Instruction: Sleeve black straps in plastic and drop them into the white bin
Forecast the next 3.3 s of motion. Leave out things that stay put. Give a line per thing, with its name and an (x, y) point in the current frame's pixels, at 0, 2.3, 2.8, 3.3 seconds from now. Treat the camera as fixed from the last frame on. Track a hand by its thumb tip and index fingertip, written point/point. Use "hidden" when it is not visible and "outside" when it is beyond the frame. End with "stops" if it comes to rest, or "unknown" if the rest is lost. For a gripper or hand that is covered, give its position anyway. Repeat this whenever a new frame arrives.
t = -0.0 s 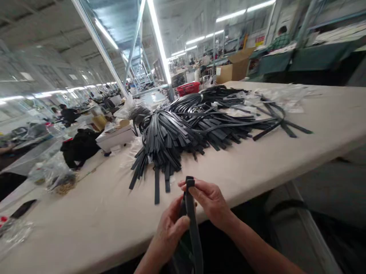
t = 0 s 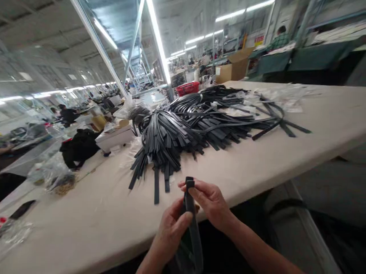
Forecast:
bunch of black straps: hidden (174, 123) (184, 130) (197, 141)
right hand: (190, 187)/(182, 189) (179, 132)/(182, 130) unknown

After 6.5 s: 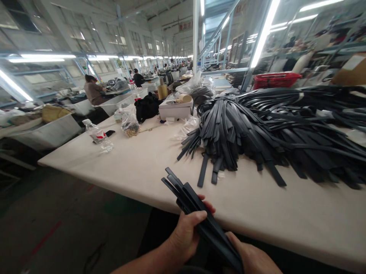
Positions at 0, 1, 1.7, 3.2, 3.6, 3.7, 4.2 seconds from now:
bunch of black straps: (206, 223) (209, 204) (215, 203) hidden hidden hidden (261, 197)
clear plastic sleeve: hidden hidden hidden (184, 131) (185, 129) (183, 112) (213, 140)
left hand: (204, 215)/(201, 198) (204, 204)/(206, 200) (191, 204)/(201, 201) (183, 138)/(181, 134) (181, 127)/(177, 128) (174, 100)/(172, 105) (192, 158)/(194, 156)
right hand: (231, 272)/(218, 251) (213, 225)/(210, 225) (203, 219)/(200, 220) unknown

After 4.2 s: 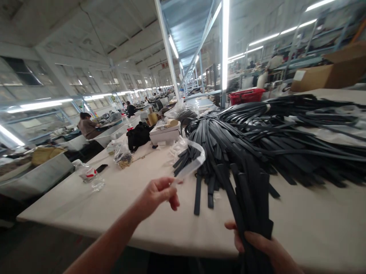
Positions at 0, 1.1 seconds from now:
bunch of black straps: (253, 217) (226, 211)
clear plastic sleeve: (194, 164) (218, 261)
left hand: (177, 187)/(181, 183) (220, 265)/(221, 254)
right hand: (243, 230)/(225, 224) (215, 224)/(213, 222)

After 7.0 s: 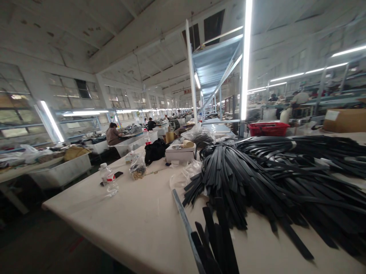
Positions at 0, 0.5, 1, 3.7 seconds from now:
black strap: hidden hidden (198, 268) outside
clear plastic sleeve: hidden hidden (186, 229) outside

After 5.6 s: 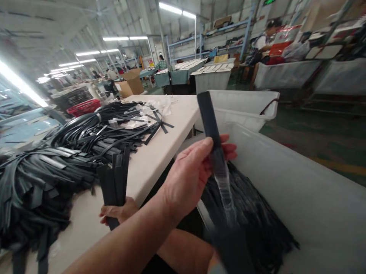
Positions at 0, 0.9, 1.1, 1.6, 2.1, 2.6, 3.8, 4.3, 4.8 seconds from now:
bunch of black straps: hidden (111, 196) (115, 194) (71, 243) outside outside hidden hidden (28, 268)
black strap: hidden hidden hidden (41, 260) outside outside hidden hidden outside
left hand: (207, 139)/(224, 141) (208, 174)/(202, 166) (189, 190)/(185, 173) (42, 272)/(35, 273) outside outside outside unknown

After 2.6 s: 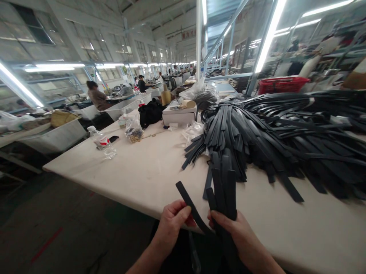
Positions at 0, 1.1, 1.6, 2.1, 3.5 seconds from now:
bunch of black straps: (224, 199) hidden hidden (237, 196) (224, 198)
black strap: (193, 211) hidden hidden (222, 196) (209, 203)
clear plastic sleeve: hidden hidden hidden (185, 133) (208, 230)
left hand: (193, 207)/(198, 212) (185, 147)/(183, 148) unknown

